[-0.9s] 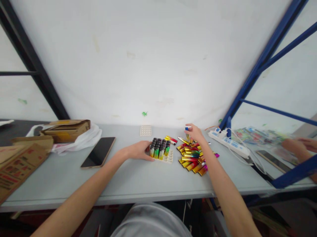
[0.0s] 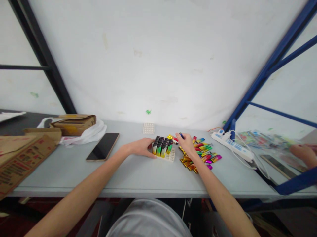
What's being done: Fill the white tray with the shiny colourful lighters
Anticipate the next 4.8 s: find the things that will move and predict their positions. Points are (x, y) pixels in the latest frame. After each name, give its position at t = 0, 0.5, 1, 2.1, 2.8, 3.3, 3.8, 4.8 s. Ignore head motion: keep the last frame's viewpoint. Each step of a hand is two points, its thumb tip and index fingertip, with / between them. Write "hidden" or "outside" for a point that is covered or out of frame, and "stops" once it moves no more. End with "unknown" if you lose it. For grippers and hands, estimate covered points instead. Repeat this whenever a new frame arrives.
blue and gold lighter: (182, 136) (181, 136) (179, 133) (168, 142) (166, 146) stops
red and gold lighter: (173, 138) (173, 138) hidden hidden (175, 138) (179, 133) (179, 134) (179, 136)
right hand: (175, 133)/(181, 141) (175, 133)/(180, 141) (175, 133)/(176, 139) (167, 146)/(163, 139) (177, 140)/(178, 139) (179, 128)/(178, 128) unknown

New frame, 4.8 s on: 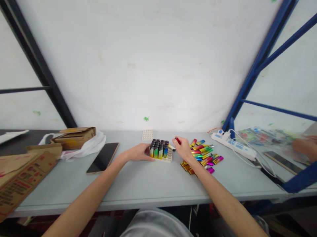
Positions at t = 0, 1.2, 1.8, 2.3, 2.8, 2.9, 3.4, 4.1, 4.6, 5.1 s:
white tray with upright lighters: (161, 151) (160, 151) (160, 152) (161, 152) (161, 152) (160, 152) (160, 151) (156, 151) stops
red and gold lighter: (178, 141) (166, 153) (166, 154) (165, 154) (165, 154) (165, 154) (165, 154) (160, 153) (156, 154) (157, 154)
red and gold lighter: hidden hidden hidden hidden hidden hidden hidden (206, 160) (205, 149) (183, 129)
right hand: (173, 139)/(178, 146) (165, 153)/(165, 149) (165, 151)/(165, 149) (180, 135)/(179, 136) (194, 138)/(191, 136) (194, 137)/(192, 136) (195, 137)/(194, 138) (203, 163)/(200, 159) (204, 154)/(202, 149) (182, 132)/(181, 126)

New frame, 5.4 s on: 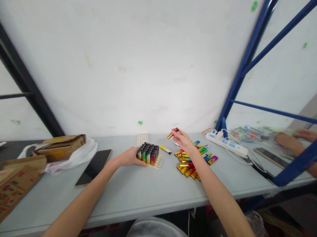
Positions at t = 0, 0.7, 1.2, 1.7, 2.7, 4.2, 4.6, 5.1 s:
red and gold lighter: (173, 133) (174, 139) (173, 141) (169, 140) (161, 152) stops
yellow lighter with black top: (165, 149) (165, 149) (165, 149) (165, 149) (165, 149) (168, 146) (172, 140) (173, 142)
right hand: (173, 132)/(172, 131) (168, 137)/(172, 144) (167, 138)/(171, 146) (164, 140)/(164, 144) (162, 151)/(164, 153) (162, 149)/(165, 148) (166, 140)/(167, 143) (168, 139)/(173, 148)

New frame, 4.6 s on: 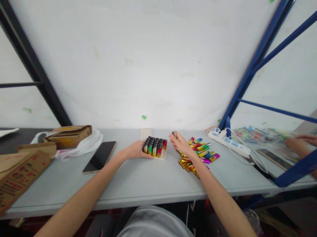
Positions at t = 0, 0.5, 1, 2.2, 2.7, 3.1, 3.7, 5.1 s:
yellow lighter with black top: (175, 136) (176, 137) (174, 138) (165, 148) stops
yellow lighter with black top: hidden hidden hidden hidden hidden hidden (185, 143) (174, 135)
right hand: (169, 136)/(169, 139) (170, 134)/(175, 143) (169, 136)/(173, 145) (163, 147)/(163, 147) (165, 146)/(163, 141) (164, 147)/(164, 144) (166, 149)/(164, 148) (173, 133)/(172, 136)

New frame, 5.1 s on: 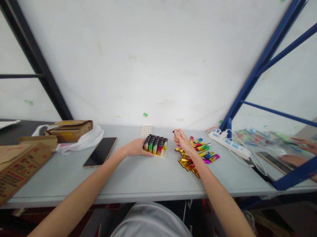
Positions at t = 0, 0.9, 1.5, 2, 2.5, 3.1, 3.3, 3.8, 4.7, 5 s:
yellow lighter with black top: (175, 134) (174, 136) (174, 136) (168, 146) (165, 147) stops
red and gold lighter: hidden hidden hidden hidden hidden (181, 147) (180, 145) (178, 134) (178, 138) (177, 138)
right hand: (174, 131)/(173, 134) (169, 134)/(174, 142) (170, 134)/(172, 140) (166, 140)/(169, 145) (165, 144)/(165, 142) (180, 148)/(178, 146) (178, 147)/(177, 147) (176, 132)/(177, 135) (176, 131)/(178, 141) (174, 132)/(176, 141)

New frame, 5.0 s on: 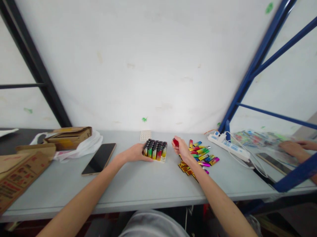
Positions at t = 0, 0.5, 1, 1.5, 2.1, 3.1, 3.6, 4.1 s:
red and gold lighter: (176, 142) (174, 143) (165, 154) stops
pink-red and gold lighter: hidden hidden hidden hidden hidden (185, 155) (183, 134) (174, 141)
right hand: (173, 136)/(175, 145) (174, 137)/(171, 140) (165, 150)/(166, 148) (164, 152)/(166, 148) (190, 146)/(188, 145) (184, 157)/(182, 148) (182, 135)/(180, 133) (173, 134)/(171, 141)

